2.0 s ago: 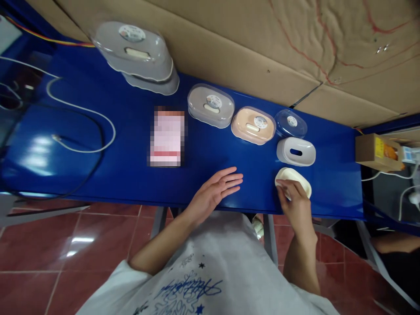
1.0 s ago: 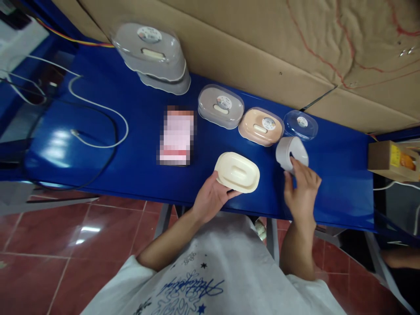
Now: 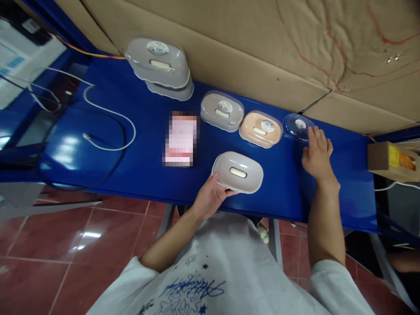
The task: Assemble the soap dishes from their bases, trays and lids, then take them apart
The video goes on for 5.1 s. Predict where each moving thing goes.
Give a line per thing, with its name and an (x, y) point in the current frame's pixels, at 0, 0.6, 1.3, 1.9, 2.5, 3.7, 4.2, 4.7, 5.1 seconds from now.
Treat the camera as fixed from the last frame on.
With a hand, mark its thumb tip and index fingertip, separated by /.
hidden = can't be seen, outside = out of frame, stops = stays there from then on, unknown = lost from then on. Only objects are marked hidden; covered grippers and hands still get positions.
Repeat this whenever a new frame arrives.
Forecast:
small light grey slotted tray: (238, 172) (241, 174) (240, 178) (241, 183) (239, 182) (303, 154) stops
small cream soap dish base: (238, 173) (240, 175) (240, 178) (241, 182) (240, 181) hidden hidden hidden hidden
small clear lid with sticker: (299, 128) (303, 142) (303, 158) (247, 184) (243, 182) (305, 150) stops
peach slotted tray: (261, 129) (261, 129) (261, 129) (261, 129) (261, 129) (261, 129) (245, 167) (242, 180) (241, 176)
medium cream soap dish base: hidden hidden hidden hidden hidden hidden (246, 169) (242, 182) (241, 177)
medium clear lid with sticker: (262, 127) (262, 127) (262, 127) (262, 127) (262, 127) (262, 127) (249, 165) (260, 125) (263, 126)
left hand: (221, 170)/(228, 159) (222, 172)/(228, 161) (222, 174)/(227, 161) (222, 182)/(233, 168) (224, 183)/(233, 170) (220, 173)/(224, 174) (238, 191)/(220, 152) (241, 198)/(228, 158) (241, 192)/(228, 157)
right hand: (304, 149)/(308, 129) (300, 159)/(312, 142) (294, 164)/(312, 153) (245, 202)/(255, 174) (243, 201)/(253, 170) (262, 149)/(275, 112) (247, 188)/(247, 148) (255, 139)/(261, 114) (244, 199)/(239, 159)

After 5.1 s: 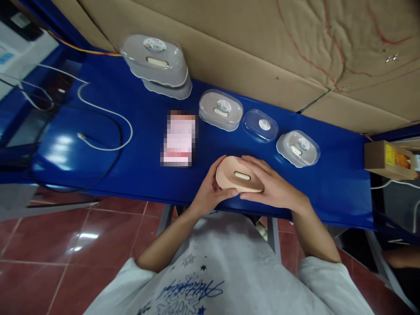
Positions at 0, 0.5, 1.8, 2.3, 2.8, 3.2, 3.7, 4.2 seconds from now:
small light grey slotted tray: (298, 150) (298, 150) (298, 150) (298, 150) (298, 150) (298, 150) (298, 150) (312, 164)
small clear lid with sticker: (300, 147) (300, 147) (300, 147) (300, 147) (300, 147) (300, 147) (299, 147) (320, 162)
peach slotted tray: (240, 176) (258, 153) (266, 153) stops
medium cream soap dish base: (241, 177) (246, 187) (258, 185) stops
large grey slotted tray: (220, 110) (220, 110) (221, 132) (216, 151) (214, 173) (219, 140) stops
large cream soap dish base: hidden hidden (220, 134) (216, 153) (211, 190) (212, 188) (212, 183) (222, 181)
large clear lid with sticker: (221, 107) (221, 107) (229, 99) (227, 108) stops
left hand: (240, 192)/(227, 156) (239, 201)/(233, 169) (229, 160)/(232, 145) (217, 184)/(216, 171) (214, 190)/(190, 157) (212, 203)/(203, 174) (204, 194)/(208, 179) (266, 206)/(255, 165)
right hand: (243, 198)/(238, 158) (256, 167)/(253, 148) (224, 111)/(224, 89) (219, 168)/(208, 137) (220, 183)/(209, 155) (218, 156)/(211, 131) (282, 154)/(292, 127) (305, 181)/(317, 146)

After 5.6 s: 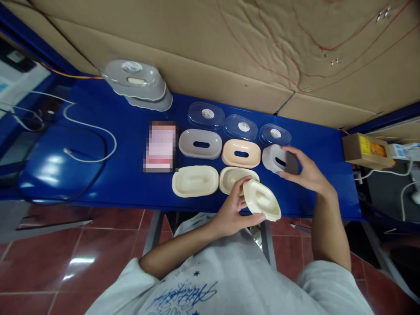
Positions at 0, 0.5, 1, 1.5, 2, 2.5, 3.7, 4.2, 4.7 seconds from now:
small cream soap dish base: (262, 200) (264, 195) (277, 183) stops
large grey slotted tray: (200, 144) (200, 144) (200, 144) (200, 144) (200, 144) (199, 145) (187, 174) (189, 177) (193, 169)
large cream soap dish base: (196, 181) (196, 181) (196, 181) (196, 181) (181, 185) (182, 187) (184, 176) (186, 179) (191, 171)
large clear lid with sticker: (206, 115) (206, 115) (206, 115) (206, 115) (206, 115) (206, 115) (206, 115) (205, 115) (185, 166)
left hand: (266, 220)/(253, 179) (269, 219)/(254, 174) (219, 204)/(223, 191) (203, 211)/(207, 202) (166, 201)/(177, 189) (172, 190)/(185, 176) (170, 179)/(190, 164) (170, 180)/(185, 164) (167, 167)/(193, 156)
right hand: (278, 174)/(280, 149) (267, 218)/(265, 180) (274, 196)/(271, 179) (228, 200)/(219, 189) (195, 204)/(187, 198) (205, 160)/(197, 151) (203, 194)/(185, 185) (206, 130)/(203, 107) (197, 185)/(190, 162)

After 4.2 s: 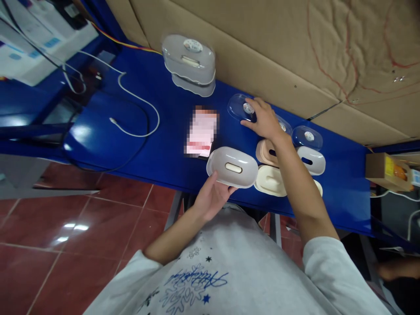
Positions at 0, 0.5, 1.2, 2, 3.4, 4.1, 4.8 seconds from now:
peach slotted tray: (268, 153) (268, 153) (268, 153) (268, 153) (268, 153) (261, 172) (259, 164)
medium cream soap dish base: (271, 181) (271, 181) (271, 181) (271, 181) (261, 177) (267, 174) (262, 166)
large grey slotted tray: (233, 167) (237, 160) (237, 162) (241, 162) (246, 118) stops
large cream soap dish base: (233, 169) (237, 162) (237, 162) (241, 164) hidden hidden hidden
large clear lid with sticker: (244, 108) (240, 157) (241, 159) (244, 159) (248, 115) stops
left hand: (217, 167)/(225, 154) (213, 154)/(234, 147) (213, 155)/(233, 149) (220, 157)/(239, 153) (245, 179)/(251, 169) (249, 170)/(256, 162) (246, 168)/(247, 162)
right hand: (241, 124)/(243, 100) (242, 176)/(242, 153) (242, 182)/(250, 158) (246, 184)/(253, 158) (270, 185)/(268, 170) (269, 193)/(261, 184) (277, 143)/(277, 127)

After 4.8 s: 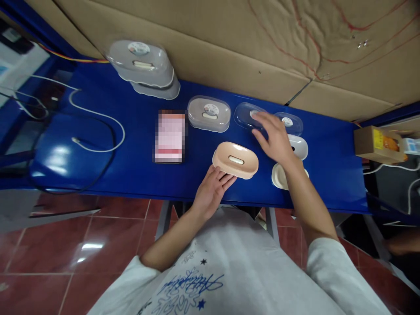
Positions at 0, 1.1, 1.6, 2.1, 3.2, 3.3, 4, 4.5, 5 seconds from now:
small light grey slotted tray: (298, 147) (298, 147) (298, 147) (298, 147) (298, 147) (288, 146) (240, 166) (238, 167) (248, 169)
small cream soap dish base: (283, 177) (283, 177) (283, 177) (283, 177) (244, 169) (240, 167) (241, 168) (238, 169) (247, 172)
small clear lid with sticker: (289, 123) (289, 123) (289, 123) (289, 123) (289, 123) (289, 123) (289, 123) (285, 123) (265, 166)
peach slotted tray: (236, 160) (240, 163) (239, 161) (248, 141) (248, 123) stops
medium cream soap dish base: (236, 162) (240, 164) (239, 163) (248, 142) hidden hidden hidden hidden hidden
medium clear lid with sticker: (253, 116) (243, 162) (242, 160) (249, 138) (250, 121) stops
left hand: (220, 166)/(223, 159) (225, 166)/(228, 159) (224, 165)/(225, 157) (228, 168)/(230, 157) (226, 168)/(240, 161) (224, 167)/(235, 158) (225, 168)/(232, 160) (221, 166)/(228, 159) (231, 166)/(241, 164)
right hand: (251, 135)/(248, 118) (247, 179)/(246, 160) (246, 179)/(244, 159) (249, 158)/(248, 137) (276, 166)/(273, 151) (283, 159)/(281, 147) (240, 186)/(233, 171) (278, 144)/(281, 128) (261, 175)/(271, 147)

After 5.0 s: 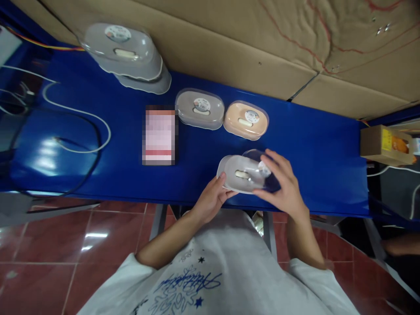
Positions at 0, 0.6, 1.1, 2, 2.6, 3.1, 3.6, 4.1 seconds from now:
small light grey slotted tray: (242, 174) (239, 177) (279, 145) (289, 136) stops
small cream soap dish base: (242, 175) (239, 178) (279, 147) hidden hidden hidden hidden hidden
small clear lid with sticker: (261, 170) (244, 175) (282, 143) (291, 133) stops
large grey slotted tray: (199, 110) (199, 110) (199, 110) (193, 165) (192, 175) (190, 183) (184, 190) (199, 155)
large cream soap dish base: hidden hidden hidden (194, 167) (194, 176) (194, 183) (191, 188) (188, 204)
large clear lid with sticker: (200, 107) (200, 107) (200, 107) (197, 160) (199, 120) stops
left hand: (224, 171)/(236, 167) (223, 174)/(238, 171) (224, 177)/(234, 168) (166, 164)/(193, 153) (166, 175)/(189, 165) (167, 183)/(196, 170) (158, 192)/(188, 174) (161, 201)/(183, 185)
right hand: (257, 180)/(268, 150) (236, 195)/(246, 164) (272, 158)/(286, 133) (201, 177)/(193, 141) (200, 143)/(195, 115) (196, 207)/(185, 172) (195, 208)/(181, 177) (201, 171)/(195, 149)

